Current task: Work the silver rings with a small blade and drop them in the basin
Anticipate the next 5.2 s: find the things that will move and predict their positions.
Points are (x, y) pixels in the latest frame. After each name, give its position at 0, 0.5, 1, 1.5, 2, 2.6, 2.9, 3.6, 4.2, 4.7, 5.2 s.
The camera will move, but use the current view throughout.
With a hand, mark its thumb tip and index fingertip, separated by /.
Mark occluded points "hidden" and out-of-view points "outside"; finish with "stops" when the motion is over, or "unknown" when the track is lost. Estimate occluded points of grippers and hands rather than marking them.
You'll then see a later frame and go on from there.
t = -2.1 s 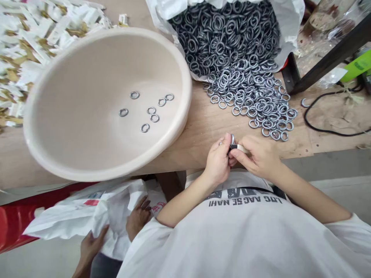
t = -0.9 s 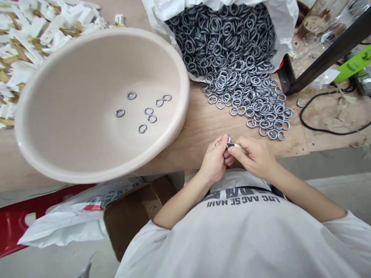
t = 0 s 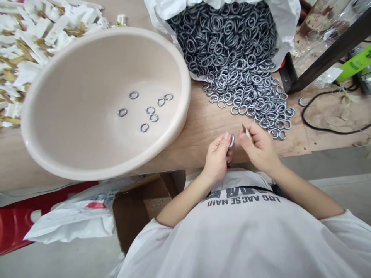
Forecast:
small blade with white handle: (247, 132) (238, 146) (243, 115) (231, 111) (239, 130) (233, 139) (234, 141) (239, 116) (238, 132) (236, 139) (237, 103)
handful of silver rings: (231, 142) (232, 142) (227, 150) (210, 145) (229, 140) (226, 139) (228, 140) (214, 144) (228, 141) (229, 143) (131, 92)
left hand: (230, 132)/(230, 147) (232, 131)/(230, 147) (230, 140)/(226, 152) (210, 127)/(209, 140) (231, 127)/(234, 136) (226, 127)/(227, 140) (232, 132)/(230, 145) (217, 128)/(222, 133) (229, 128)/(229, 143) (232, 132)/(231, 148) (146, 104)/(138, 93)
right hand: (235, 138)/(238, 143) (233, 150)/(245, 157) (238, 116)/(243, 116) (233, 114)/(234, 113) (231, 132)/(226, 130) (229, 143)/(236, 146) (232, 139)/(242, 146) (238, 119)/(241, 118) (232, 136)/(241, 144) (232, 139)/(247, 148) (235, 108)/(238, 101)

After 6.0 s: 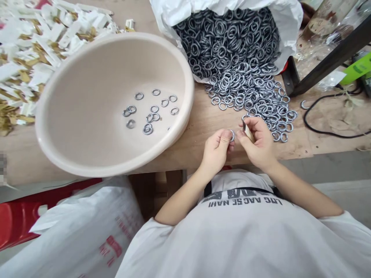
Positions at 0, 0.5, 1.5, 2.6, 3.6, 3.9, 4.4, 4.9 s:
small blade with white handle: (248, 130) (235, 140) (236, 129) (247, 121) (233, 140) (254, 115) (249, 112) (243, 132)
handful of silver rings: (231, 136) (230, 137) (225, 134) (220, 142) (227, 140) (236, 151) (219, 144) (230, 135)
left hand: (230, 129)/(233, 143) (228, 129)/(228, 150) (227, 129)/(229, 141) (222, 134)/(227, 131) (228, 129)/(226, 146) (234, 138)/(233, 154) (219, 129)/(223, 133) (228, 128)/(230, 141)
right hand: (237, 133)/(239, 129) (232, 143)/(241, 150) (226, 132)/(227, 131) (244, 125)/(247, 125) (229, 146)/(237, 151) (247, 117)/(252, 126) (251, 114)/(254, 113) (232, 131)/(232, 136)

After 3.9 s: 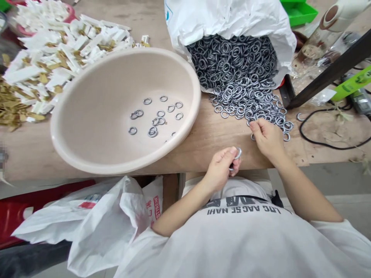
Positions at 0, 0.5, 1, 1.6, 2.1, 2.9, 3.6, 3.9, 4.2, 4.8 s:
small blade with white handle: (254, 124) (250, 120) (243, 137) (241, 137) (235, 144) (251, 123) (244, 129) (232, 143) (243, 125) (242, 138)
handful of silver rings: (237, 155) (221, 148) (231, 141) (233, 143) (230, 142) (227, 150) (227, 143) (226, 144) (233, 155) (228, 140)
left hand: (235, 143)/(233, 158) (222, 134)/(225, 138) (230, 134)/(231, 146) (237, 140)/(234, 152) (234, 145)/(229, 149) (233, 145)/(235, 152) (226, 130)/(228, 147) (225, 129)/(227, 147) (232, 137)/(231, 156) (228, 133)/(229, 142)
right hand: (247, 125)/(252, 134) (251, 123)/(254, 122) (234, 137)/(234, 141) (231, 138)/(232, 137) (232, 149)/(237, 151) (248, 125)/(253, 124) (236, 130)/(239, 138) (230, 147)/(239, 154) (241, 129)/(245, 140) (230, 141)/(233, 143)

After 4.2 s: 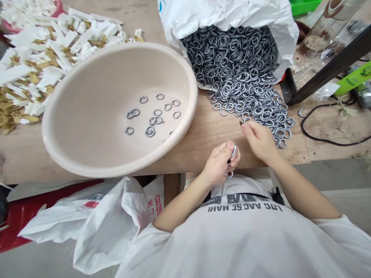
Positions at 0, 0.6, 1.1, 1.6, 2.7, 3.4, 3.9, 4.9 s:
small blade with white handle: (242, 124) (241, 137) (235, 138) (238, 127) (244, 135) (233, 144) (231, 114) (229, 116)
handful of silver rings: (232, 155) (227, 140) (224, 145) (231, 153) (230, 137) (226, 146) (220, 157) (207, 140)
left hand: (231, 137)/(230, 156) (227, 133)/(229, 141) (224, 128)/(225, 144) (231, 134)/(230, 150) (227, 130)/(232, 142) (226, 132)/(227, 143) (224, 140)/(226, 153) (211, 124)/(213, 129)
right hand: (241, 128)/(245, 139) (229, 141)/(232, 143) (230, 140)/(235, 146) (236, 131)/(243, 141) (233, 134)/(233, 140) (229, 149)/(237, 152) (228, 118)/(232, 112) (218, 119)/(220, 126)

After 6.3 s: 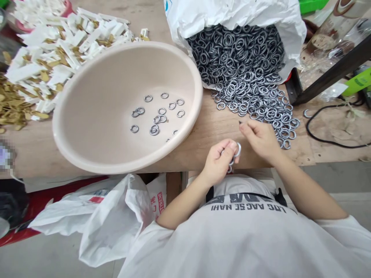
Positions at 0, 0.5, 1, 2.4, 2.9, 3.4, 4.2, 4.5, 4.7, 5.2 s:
small blade with white handle: (241, 124) (236, 109) (241, 126) (224, 147) (197, 88) (243, 106) (239, 125) (241, 121) (243, 121) (241, 126)
handful of silver rings: (235, 153) (212, 141) (228, 142) (174, 146) hidden hidden hidden hidden hidden hidden
left hand: (234, 139)/(234, 154) (213, 127)/(218, 131) (229, 129)/(229, 142) (158, 129)/(173, 143) (152, 112)/(149, 101) (228, 114)/(224, 99) (225, 131)/(225, 126) (232, 130)/(226, 119) (230, 125)/(229, 125) (225, 119)/(228, 135)
right hand: (239, 126)/(245, 139) (228, 113)/(230, 116) (237, 130)/(238, 139) (223, 151)/(225, 145) (187, 86)/(193, 84) (238, 110)/(235, 100) (230, 127)/(229, 122) (231, 123)/(231, 127) (231, 123)/(231, 123) (236, 129)/(235, 134)

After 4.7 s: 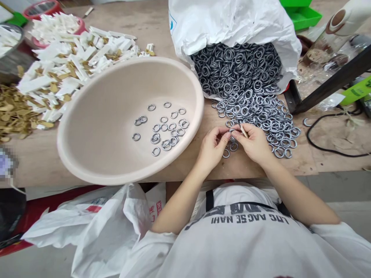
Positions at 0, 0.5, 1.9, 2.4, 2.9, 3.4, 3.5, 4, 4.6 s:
small blade with white handle: (243, 130) (242, 136) (244, 145) (244, 140) (243, 132) (242, 139) (243, 138) (244, 138) (248, 143)
handful of silver rings: (231, 134) (225, 142) (230, 146) (230, 149) (233, 165) (216, 156) (220, 149) (226, 149) (233, 147)
left hand: (231, 134)/(230, 134) (226, 130)/(230, 145) (230, 141)/(234, 141) (231, 140)/(229, 152) (232, 150)/(234, 163) (221, 139)/(224, 144) (230, 143)/(229, 144) (230, 144)/(232, 143) (233, 141)/(233, 153)
right hand: (232, 133)/(232, 133) (237, 140)/(236, 144) (233, 146)/(236, 149) (235, 145)/(238, 148) (239, 137)/(243, 146) (236, 142)/(239, 140) (237, 142)/(239, 140) (239, 140)/(239, 140) (234, 143)/(233, 140)

